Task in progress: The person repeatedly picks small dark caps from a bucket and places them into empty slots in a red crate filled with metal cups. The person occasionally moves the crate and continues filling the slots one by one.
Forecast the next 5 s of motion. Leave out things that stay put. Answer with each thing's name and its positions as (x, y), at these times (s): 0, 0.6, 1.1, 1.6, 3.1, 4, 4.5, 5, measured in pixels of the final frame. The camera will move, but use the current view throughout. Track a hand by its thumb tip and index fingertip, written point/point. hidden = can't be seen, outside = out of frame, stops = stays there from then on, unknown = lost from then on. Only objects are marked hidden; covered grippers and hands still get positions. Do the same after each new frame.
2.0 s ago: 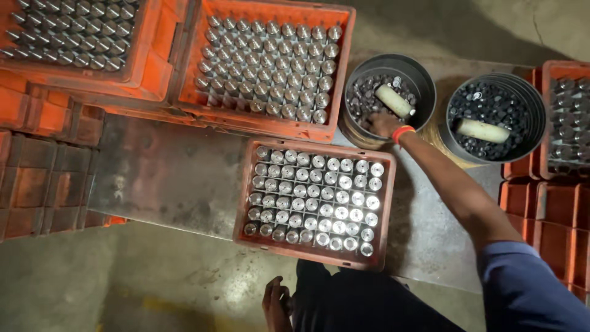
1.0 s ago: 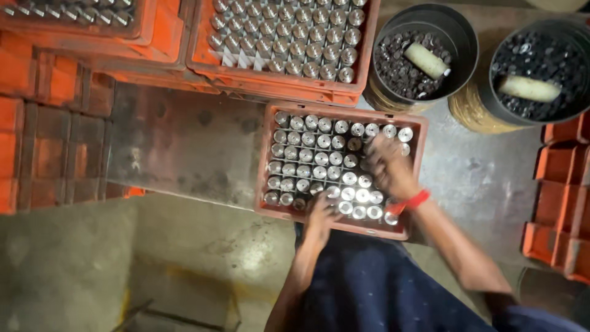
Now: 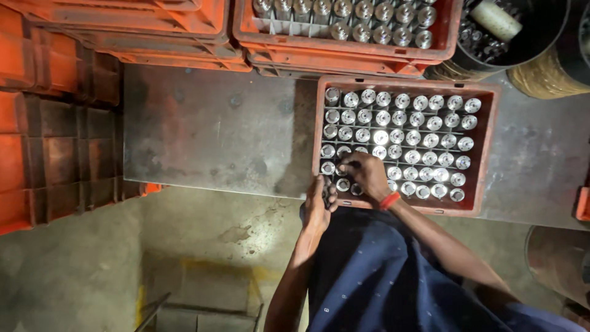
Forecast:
handful of small dark caps: (328, 194) (338, 192) (346, 183) (326, 184) (333, 161) (335, 166) (349, 172) (339, 174)
left hand: (320, 176)/(328, 184) (334, 178)/(339, 183) (339, 165)/(342, 164) (317, 165)/(328, 166) (326, 149)/(335, 147) (327, 149)/(333, 151) (346, 154)/(353, 153) (339, 156)/(346, 151)
right hand: (342, 166)/(345, 159) (360, 167)/(364, 163) (356, 166)/(355, 161) (354, 151)/(353, 142) (357, 125)/(359, 118) (351, 100)/(356, 97) (359, 159)/(355, 152) (360, 152)/(362, 150)

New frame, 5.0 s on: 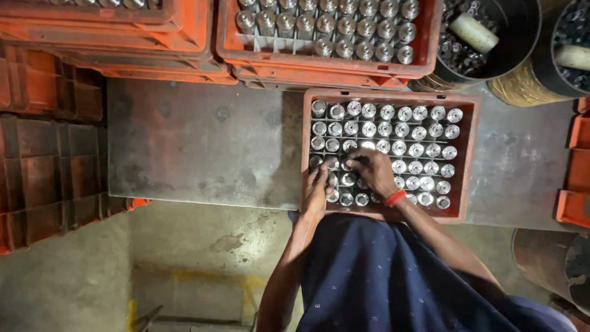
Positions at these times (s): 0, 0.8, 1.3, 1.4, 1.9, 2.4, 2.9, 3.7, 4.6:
handful of small dark caps: (328, 184) (341, 193) (341, 192) (340, 190) (349, 185) (363, 188) (345, 195) hidden hidden
handful of small dark caps: hidden hidden hidden hidden hidden hidden hidden (437, 62) (365, 180)
left hand: (328, 167)/(335, 160) (344, 178)/(349, 168) (338, 173)/(342, 178) (337, 172)/(344, 176) (352, 174)/(355, 170) (366, 178)/(362, 166) (347, 178)/(349, 178) (320, 193)/(319, 189) (355, 167)/(370, 163)
right hand: (348, 162)/(350, 159) (362, 180)/(363, 172) (364, 165)/(367, 159) (360, 160)/(363, 158) (384, 168)/(386, 161) (373, 181)/(370, 174) (370, 183)/(373, 179) (423, 61)/(428, 51) (357, 186)/(359, 181)

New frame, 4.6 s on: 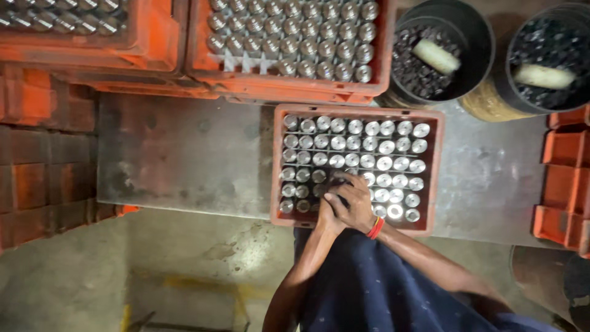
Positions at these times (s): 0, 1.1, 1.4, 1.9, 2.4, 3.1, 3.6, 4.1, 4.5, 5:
handful of small dark caps: (338, 192) (317, 189) (311, 187) (303, 180) (315, 172) (323, 188) (319, 190) (324, 187) (294, 199) (296, 216)
left hand: (331, 179)/(346, 175) (317, 175)/(322, 171) (306, 173)/(316, 173) (294, 163)/(303, 164) (312, 154)/(315, 155) (327, 173)/(329, 172) (313, 173)/(320, 175) (322, 168)/(330, 167) (284, 184)/(292, 189) (285, 203)/(291, 210)
right hand: (327, 197)/(329, 193) (323, 182)/(319, 179) (338, 144)/(342, 138) (326, 136)/(327, 133) (319, 147)/(321, 142) (326, 178)/(323, 170) (336, 155)/(339, 153) (333, 176)/(331, 170) (338, 167)/(336, 161) (338, 165)/(327, 165)

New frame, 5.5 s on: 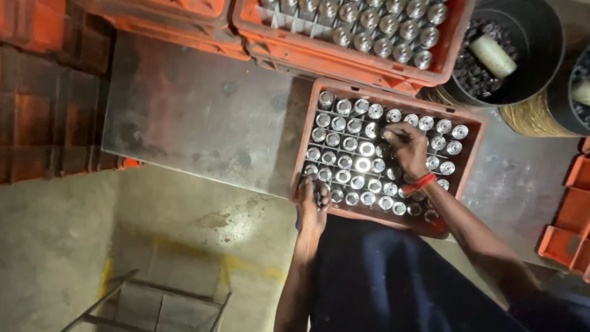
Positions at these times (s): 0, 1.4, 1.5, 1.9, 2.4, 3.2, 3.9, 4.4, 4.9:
handful of small dark caps: (319, 195) (347, 184) (347, 180) (343, 184) (351, 175) (348, 183) (353, 175) (352, 191) (372, 194)
left hand: (309, 180)/(317, 181) (353, 171)/(351, 159) (352, 170)/(353, 166) (342, 165)/(345, 166) (345, 165)/(354, 167) (352, 165)/(353, 168) (359, 163)/(358, 153) (353, 176)/(357, 175) (378, 186)/(377, 178)
right hand: (381, 135)/(384, 126) (358, 173)/(351, 162) (367, 171)/(368, 165) (377, 143)/(382, 141) (392, 142)/(394, 136) (389, 140)/(392, 132) (399, 129)/(403, 125) (397, 178)/(401, 174) (383, 191)/(378, 185)

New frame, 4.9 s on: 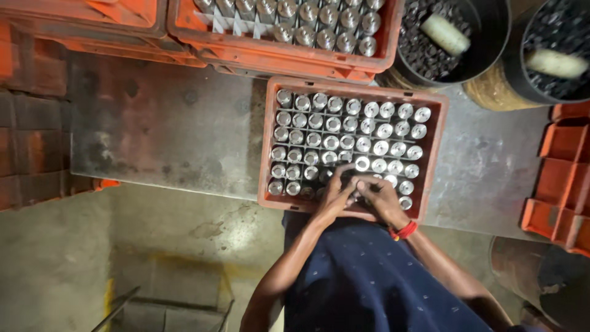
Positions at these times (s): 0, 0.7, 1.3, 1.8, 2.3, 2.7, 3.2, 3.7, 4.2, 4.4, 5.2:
handful of small dark caps: (348, 187) (346, 194) (329, 182) (331, 178) (325, 177) (324, 172) hidden hidden hidden hidden hidden
handful of small dark caps: hidden hidden hidden hidden hidden (432, 50) (354, 162) (332, 159) (332, 169) (341, 162) (341, 178)
left hand: (353, 179)/(352, 170) (349, 185)/(352, 176) (331, 162)/(339, 161) (336, 163)/(339, 162) (327, 161)/(329, 159) (327, 154)/(330, 153) (345, 146)/(364, 144) (325, 149)/(337, 150) (325, 151)/(335, 153) (345, 153)/(350, 149) (335, 160)/(343, 164)
right hand: (357, 183)/(353, 177) (358, 186)/(353, 178) (363, 140)/(363, 136) (364, 125)/(368, 122) (399, 67)/(406, 61) (416, 47)/(421, 36) (346, 152)/(351, 151) (379, 116)/(382, 113) (370, 105)/(373, 103) (368, 138)/(365, 136) (371, 180)/(377, 178)

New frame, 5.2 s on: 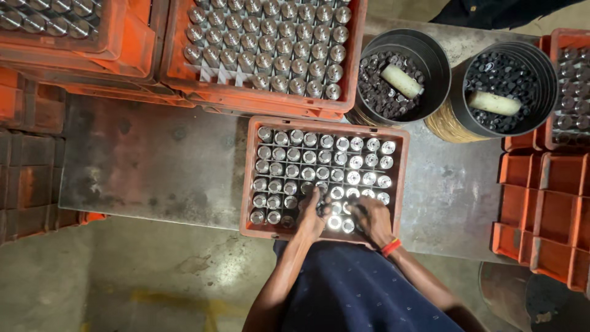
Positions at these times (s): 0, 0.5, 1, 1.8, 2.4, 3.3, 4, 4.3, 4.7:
handful of small dark caps: (322, 207) (337, 209) (325, 204) (330, 202) (329, 200) (327, 187) (344, 205) (333, 205) (350, 207)
left hand: (315, 190)/(323, 194) (342, 194)/(346, 198) (327, 189)/(331, 190) (330, 184)/(340, 183) (329, 184)/(330, 184) (329, 167)/(333, 171) (348, 197)/(346, 186) (329, 190)/(334, 192) (357, 201)/(357, 193)
right hand: (350, 208)/(356, 206) (353, 200)/(352, 194) (352, 192)/(355, 189) (352, 175)/(356, 169) (360, 163)/(365, 155) (357, 157)/(358, 148) (355, 196)/(350, 189) (365, 216)/(368, 211) (361, 209)/(359, 203)

